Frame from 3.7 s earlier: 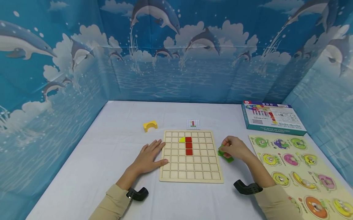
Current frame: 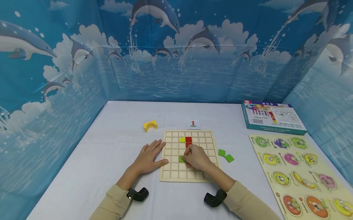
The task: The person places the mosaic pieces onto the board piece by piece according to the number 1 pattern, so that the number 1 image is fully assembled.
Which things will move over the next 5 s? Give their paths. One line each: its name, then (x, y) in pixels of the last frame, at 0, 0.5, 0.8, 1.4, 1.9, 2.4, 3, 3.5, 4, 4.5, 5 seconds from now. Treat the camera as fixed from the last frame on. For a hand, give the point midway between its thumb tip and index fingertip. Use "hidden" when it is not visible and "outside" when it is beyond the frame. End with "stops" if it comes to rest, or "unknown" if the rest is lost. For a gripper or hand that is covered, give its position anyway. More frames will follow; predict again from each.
green square mosaic tile: (222, 153) (222, 153) (222, 153) (222, 153) (222, 153) (222, 152) (221, 154) (216, 154) (207, 159) (195, 159) (190, 159)
right hand: (189, 157) (197, 156) (204, 155) (220, 147) (225, 151) (225, 153) (224, 149) (220, 148) (209, 154) (199, 156) (194, 156)

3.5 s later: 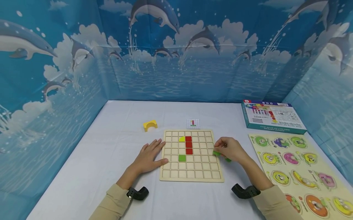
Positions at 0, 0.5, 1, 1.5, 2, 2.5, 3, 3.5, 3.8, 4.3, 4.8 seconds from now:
green square mosaic tile: (216, 153) (207, 158) (195, 159) (190, 158) stops
right hand: (220, 148) (209, 153) (199, 156) (194, 156) (194, 157) (196, 158) (207, 157) (222, 156) (230, 156) (236, 157) (234, 158)

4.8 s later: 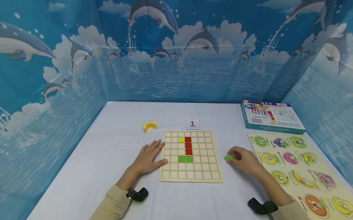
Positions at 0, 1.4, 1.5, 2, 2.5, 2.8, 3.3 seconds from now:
green square mosaic tile: (228, 157) (209, 158) (207, 158) (201, 159) (198, 159) stops
right hand: (233, 158) (214, 155) (211, 155) (205, 156) (202, 157) stops

